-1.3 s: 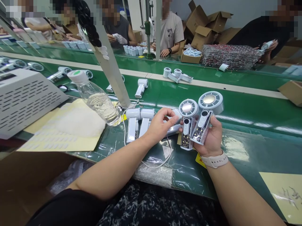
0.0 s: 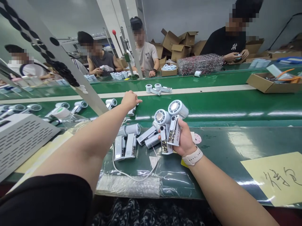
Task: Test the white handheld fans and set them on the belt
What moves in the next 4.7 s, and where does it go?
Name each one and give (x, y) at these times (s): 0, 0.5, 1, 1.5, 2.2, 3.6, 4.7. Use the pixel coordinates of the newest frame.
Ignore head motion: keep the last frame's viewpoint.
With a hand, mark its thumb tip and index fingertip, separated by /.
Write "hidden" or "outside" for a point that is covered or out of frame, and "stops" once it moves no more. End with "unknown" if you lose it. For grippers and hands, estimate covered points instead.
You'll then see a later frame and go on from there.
pair of white handheld fans: (170, 126) (178, 124) (219, 119) (290, 154) (208, 136) stops
white handheld fan: (133, 109) (135, 103) (150, 115) (154, 118) (121, 118) (123, 125) (122, 127)
white handheld fan: (148, 134) (148, 134) (148, 134) (155, 128) (87, 110) (82, 129) (69, 128)
white charging cable: (136, 180) (136, 180) (136, 180) (136, 180) (135, 180) (131, 184) (137, 183)
left hand: (140, 101)/(138, 102) (140, 106)/(134, 101) (139, 127)/(146, 129) (158, 135)/(153, 130) (114, 119)/(132, 117) (105, 121)/(132, 126) (101, 127)/(132, 128)
right hand: (177, 117)/(166, 120) (177, 118)/(167, 122) (198, 114)/(195, 111) (231, 133)/(237, 122) (149, 140)/(154, 139) (139, 145)/(143, 154) (146, 138)/(149, 151)

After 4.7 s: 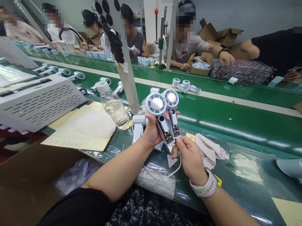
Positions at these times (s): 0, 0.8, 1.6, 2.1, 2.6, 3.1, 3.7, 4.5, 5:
white handheld fan: (160, 117) (172, 116) (176, 118) (175, 116) (182, 121) (180, 121) (180, 122) (176, 124) (181, 122)
white handheld fan: (173, 113) (204, 123) (198, 125) (198, 128) (202, 126) (200, 127) (203, 128) (205, 135) (211, 131)
white charging cable: (163, 178) (166, 168) stops
left hand: (145, 111)/(166, 121) (175, 113)/(178, 116) (182, 133)/(181, 119) (182, 126)/(177, 118) (188, 131)/(183, 123) (185, 127)/(181, 122) (183, 134)/(183, 121) (176, 117)/(182, 128) (184, 129)/(186, 120)
right hand: (176, 135)/(175, 149) (194, 131)/(196, 126) (193, 133)/(193, 128) (196, 131)/(193, 132) (198, 130)/(195, 130) (197, 129)/(195, 132) (205, 125)/(198, 130) (210, 128)/(199, 134) (216, 129)/(210, 127)

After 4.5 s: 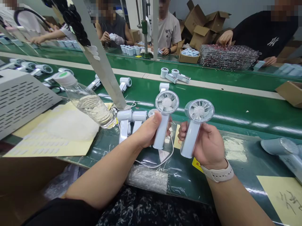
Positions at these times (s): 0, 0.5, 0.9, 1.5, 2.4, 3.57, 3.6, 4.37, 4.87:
white handheld fan: (164, 118) (169, 116) (170, 116) (170, 117) (171, 117) (150, 128) stops
white handheld fan: (194, 127) (200, 123) (200, 124) (203, 126) (204, 126) (194, 125) (194, 125) (197, 117) (181, 132)
white handheld fan: (124, 85) (124, 85) (124, 85) (124, 85) (124, 85) (144, 85) (145, 84) (140, 101) (137, 112)
white handheld fan: (164, 89) (164, 89) (164, 89) (164, 89) (164, 89) (164, 89) (164, 89) (155, 111) (151, 123)
left hand: (160, 111)/(170, 122) (171, 123)/(174, 113) (171, 123)/(174, 112) (171, 121)/(175, 111) (170, 124)/(175, 111) (173, 81)/(170, 84) (174, 78)/(171, 81) unknown
right hand: (199, 119)/(188, 127) (205, 120)/(199, 118) (193, 131)/(196, 120) (199, 134)/(195, 122) (214, 130)/(200, 121) (202, 116)/(196, 108) (202, 116)/(196, 108) (207, 112)/(199, 100) (187, 128)/(184, 111)

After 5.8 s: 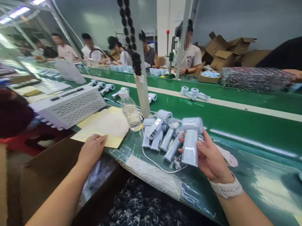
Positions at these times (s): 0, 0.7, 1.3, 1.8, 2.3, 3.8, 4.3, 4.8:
white handheld fan: (191, 141) (196, 138) (190, 146) (189, 142) (202, 133) hidden (173, 144) hidden
translucent white bag: (111, 122) (111, 122) (111, 122) (109, 122) hidden (165, 127) (150, 111) (120, 143)
left hand: (106, 139)/(106, 142) (187, 154)/(179, 156) (149, 130)/(139, 134) (123, 129)/(120, 131) unknown
right hand: (195, 140)/(194, 125) (207, 137)/(207, 119) (191, 152)/(190, 126) (189, 148)/(193, 124) (206, 132)/(202, 121) (193, 165)/(192, 156) (170, 139)/(164, 147) (180, 155)/(174, 152)

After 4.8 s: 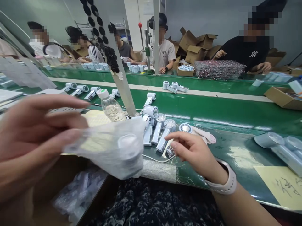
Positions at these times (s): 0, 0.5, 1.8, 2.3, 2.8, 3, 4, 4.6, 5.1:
white handheld fan: (149, 114) (149, 114) hidden (175, 98) (177, 98) (169, 84) (152, 110) stops
white handheld fan: (150, 99) (150, 99) hidden (184, 102) (186, 100) (180, 90) (159, 101) stops
white charging cable: (158, 161) (158, 161) hidden hidden (183, 137) (168, 147) (162, 159) (163, 156) (166, 159)
translucent white bag: (109, 146) (78, 189) hidden hidden hidden hidden hidden hidden hidden
right hand: (171, 143)/(165, 141) (188, 120)/(186, 121) unknown

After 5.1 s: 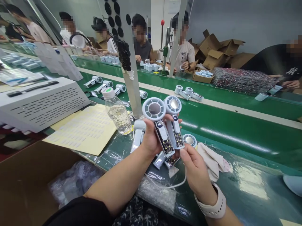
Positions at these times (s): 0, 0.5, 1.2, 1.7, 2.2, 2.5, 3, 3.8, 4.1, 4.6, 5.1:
white handheld fan: (159, 124) (180, 122) (182, 127) (185, 128) (183, 128) (183, 127) (185, 130) (186, 134) (183, 132) (188, 133) (192, 136)
white handheld fan: (175, 121) (228, 136) (212, 139) (207, 138) (208, 139) (211, 139) (209, 139) (209, 142) (205, 139) (215, 143) (214, 145)
white charging cable: (168, 187) (169, 179) stops
left hand: (147, 117)/(170, 123) (182, 124)/(185, 129) (191, 143)/(188, 128) (188, 142)/(188, 128) (188, 137)/(186, 128) (191, 138)/(187, 132) (192, 139)/(188, 135) (182, 129)/(181, 128) (191, 139)/(186, 131) (189, 136)/(193, 129) (191, 143)/(192, 130)
right hand: (180, 150)/(179, 164) (207, 144)/(207, 132) (201, 147)/(200, 141) (198, 145)/(198, 137) (198, 145)/(199, 140) (202, 146)/(201, 141) (200, 145)/(201, 139) (220, 138)/(201, 136) (215, 136)/(203, 137) (223, 138)/(210, 137) (217, 138)/(211, 134)

